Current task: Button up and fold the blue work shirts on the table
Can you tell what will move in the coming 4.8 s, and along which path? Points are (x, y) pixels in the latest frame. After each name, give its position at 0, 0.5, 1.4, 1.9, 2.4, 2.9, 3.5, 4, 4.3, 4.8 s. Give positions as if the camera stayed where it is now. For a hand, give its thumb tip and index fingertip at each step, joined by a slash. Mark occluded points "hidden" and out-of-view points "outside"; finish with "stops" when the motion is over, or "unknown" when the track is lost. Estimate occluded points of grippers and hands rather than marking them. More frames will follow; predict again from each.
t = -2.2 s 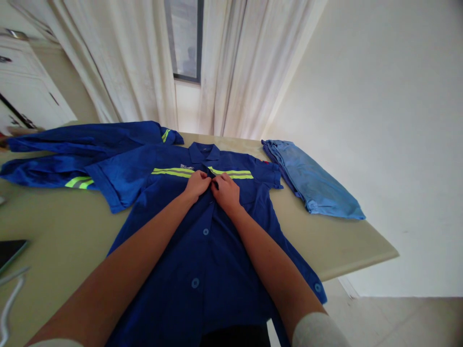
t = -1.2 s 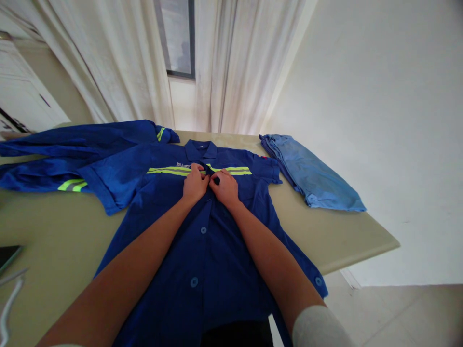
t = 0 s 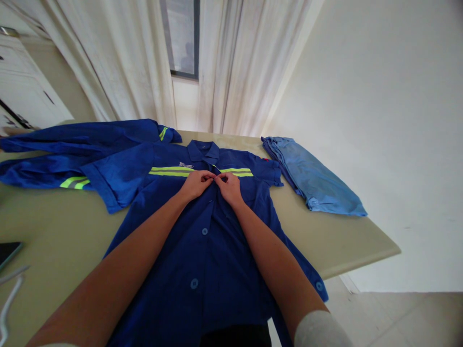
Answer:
left hand: (212, 180)/(216, 178) (213, 180)/(217, 176) (212, 177)/(214, 175) (207, 167)/(209, 165) (208, 197)/(210, 197) (212, 196)/(216, 193) stops
right hand: (217, 177)/(216, 178) (216, 176)/(214, 178) (217, 176)/(213, 178) (219, 193)/(222, 189) (219, 192)/(219, 191) (220, 193)/(218, 191) stops

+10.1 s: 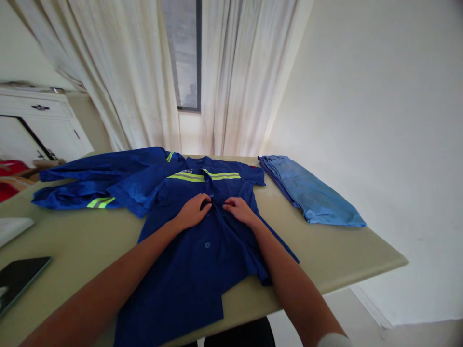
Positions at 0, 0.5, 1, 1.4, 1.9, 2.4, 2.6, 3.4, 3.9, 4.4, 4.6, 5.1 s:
left hand: (210, 203)/(210, 201) (213, 208)/(215, 210) (215, 212)/(218, 213) (213, 212)/(216, 213) (213, 213)/(214, 211) (215, 210)/(212, 207) (214, 209)/(211, 207) (213, 211)/(210, 209) (213, 210)/(215, 210) (209, 213)/(216, 209) (216, 239)/(218, 236) (210, 238)/(214, 239)
right hand: (223, 206)/(222, 207) (219, 207)/(218, 207) (220, 209)/(218, 208) (218, 213)/(216, 213) (218, 213)/(217, 213) (219, 212)/(217, 214) (218, 212)/(215, 214) (213, 217)/(216, 212) (220, 209)/(219, 210) (241, 241)/(242, 234) (246, 236)/(245, 236) (219, 237)/(215, 230)

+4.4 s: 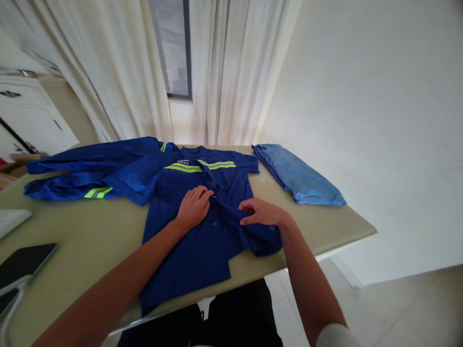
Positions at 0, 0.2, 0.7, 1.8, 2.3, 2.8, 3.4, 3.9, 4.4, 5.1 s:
blue short-sleeved work shirt with reflective stripe: (211, 195) (208, 198) (209, 200) (211, 204) stops
left hand: (207, 200)/(213, 196) (215, 222)/(216, 220) (209, 222)/(213, 223) (210, 224)/(215, 223) (210, 222)/(214, 222) (211, 223)/(213, 221) (211, 222)/(212, 218) (211, 225)/(209, 217) (210, 224)/(211, 219) (216, 226)/(219, 225)
right hand: (238, 223)/(238, 217) (242, 218)/(241, 219) (218, 221)/(214, 215) (217, 225)/(217, 220) (217, 224)/(216, 220) (221, 222)/(214, 220) (217, 223)/(215, 224) (216, 223)/(214, 223) (219, 222)/(214, 222) (221, 221)/(220, 221)

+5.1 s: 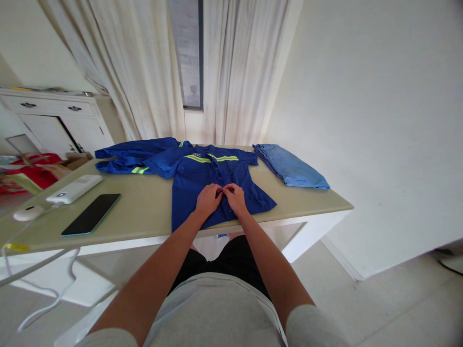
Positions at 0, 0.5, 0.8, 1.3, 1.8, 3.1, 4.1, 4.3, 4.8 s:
blue short-sleeved work shirt with reflective stripe: (217, 179) (217, 178) (218, 179) (222, 191) (219, 189) (214, 195) (208, 183) (208, 184) (212, 192)
left hand: (221, 193)/(223, 192) (221, 192)/(223, 193) (190, 225)/(190, 206) (173, 240)/(179, 218) (210, 198)/(216, 199) (232, 171)/(227, 166) (216, 166)/(215, 164) (224, 176)/(221, 169) (231, 179)/(228, 172)
right hand: (224, 189)/(223, 190) (229, 184)/(225, 184) (261, 199)/(263, 196) (285, 199)/(286, 198) (222, 238)/(216, 222) (264, 252)/(264, 240) (253, 202)/(251, 191) (253, 216)/(250, 198) (261, 188)/(266, 196)

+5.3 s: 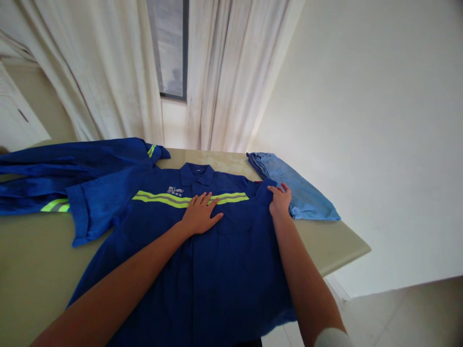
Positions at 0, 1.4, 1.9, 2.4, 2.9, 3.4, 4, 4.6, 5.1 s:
left hand: (222, 214)/(218, 200) (217, 187)/(215, 179) (101, 187)/(86, 180) (94, 180)/(74, 188) (153, 182)/(146, 176) (100, 211)/(97, 211) (96, 242)/(111, 233) (137, 208)/(135, 202) (155, 210)/(150, 195)

